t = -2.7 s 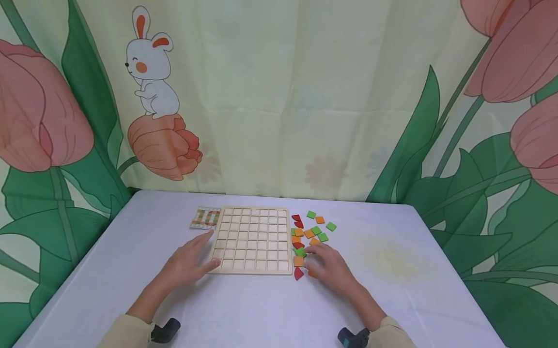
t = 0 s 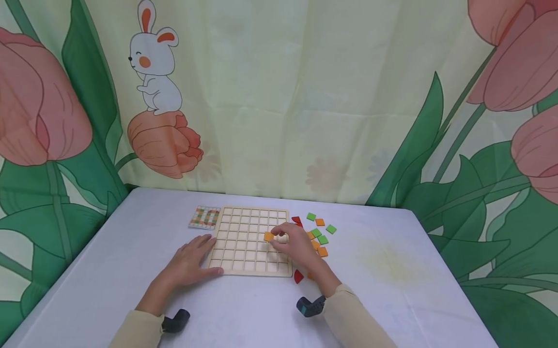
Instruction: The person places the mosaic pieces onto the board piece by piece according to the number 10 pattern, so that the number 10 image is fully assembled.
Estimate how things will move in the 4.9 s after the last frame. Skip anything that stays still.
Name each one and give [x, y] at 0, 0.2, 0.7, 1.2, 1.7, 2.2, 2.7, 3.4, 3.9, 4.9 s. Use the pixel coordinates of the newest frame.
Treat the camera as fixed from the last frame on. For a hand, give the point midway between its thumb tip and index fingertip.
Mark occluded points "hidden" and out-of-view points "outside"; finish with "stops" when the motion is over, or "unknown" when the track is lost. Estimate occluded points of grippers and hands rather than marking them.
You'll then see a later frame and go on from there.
orange square mosaic tile: [269, 236] [265, 234] [259, 231] [250, 228] [245, 225] [241, 224] [240, 223] [234, 221] [228, 220] [226, 218]
right hand: [273, 238] [269, 236] [262, 233] [254, 231] [249, 227] [244, 225] [243, 224] [236, 223] [231, 220] [229, 217]

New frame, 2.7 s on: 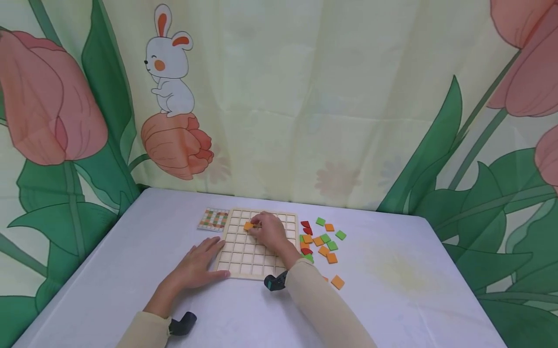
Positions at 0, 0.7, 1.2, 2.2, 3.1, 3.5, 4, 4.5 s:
orange square mosaic tile: [248, 226] [242, 224] [237, 222] stops
right hand: [252, 227] [245, 225] [240, 223] [238, 219] [249, 224] [259, 226] [274, 227] [288, 230]

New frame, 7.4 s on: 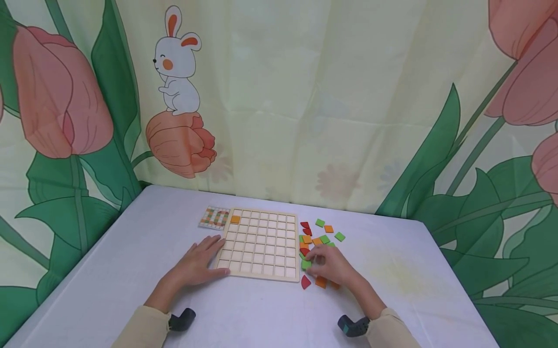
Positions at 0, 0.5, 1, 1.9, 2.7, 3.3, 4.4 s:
green square mosaic tile: [306, 265] [300, 259] [294, 251] [284, 245] [276, 240] [270, 235] [253, 227]
right hand: [307, 267] [301, 260] [294, 254] [285, 247] [277, 240] [270, 236] [255, 227]

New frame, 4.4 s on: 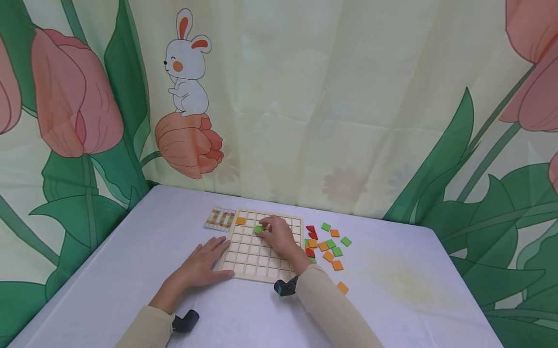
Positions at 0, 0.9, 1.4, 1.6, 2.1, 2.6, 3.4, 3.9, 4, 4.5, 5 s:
green square mosaic tile: [258, 229] [251, 227] stops
right hand: [260, 229] [256, 229] [255, 226] [255, 224] [255, 225] [261, 227] [291, 235] [306, 241] [309, 241] [316, 244] [314, 242]

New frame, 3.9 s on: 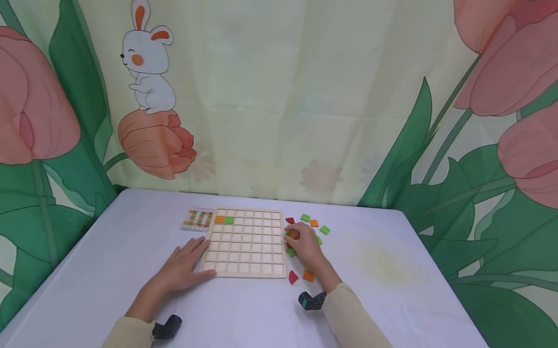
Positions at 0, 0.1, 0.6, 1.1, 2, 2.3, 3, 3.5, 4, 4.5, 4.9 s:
orange square mosaic tile: [292, 234] [292, 234] [292, 235] [291, 234] [258, 231] [249, 233] [236, 231] [234, 230] [227, 229] stops
right hand: [286, 234] [289, 234] [296, 236] [294, 235] [262, 234] [253, 235] [241, 234] [238, 233] [231, 232] [230, 232] [235, 232]

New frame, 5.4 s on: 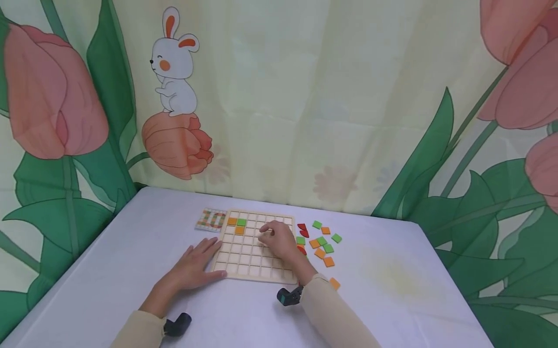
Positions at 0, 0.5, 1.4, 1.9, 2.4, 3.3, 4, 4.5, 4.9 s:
green square mosaic tile: [302, 259] [302, 259] [302, 259] [302, 259] [306, 257] [288, 250] [274, 247] [264, 246] [257, 245]
right hand: [262, 236] [277, 238] [301, 250] [304, 258] [308, 259] [290, 252] [276, 249] [267, 248] [261, 248]

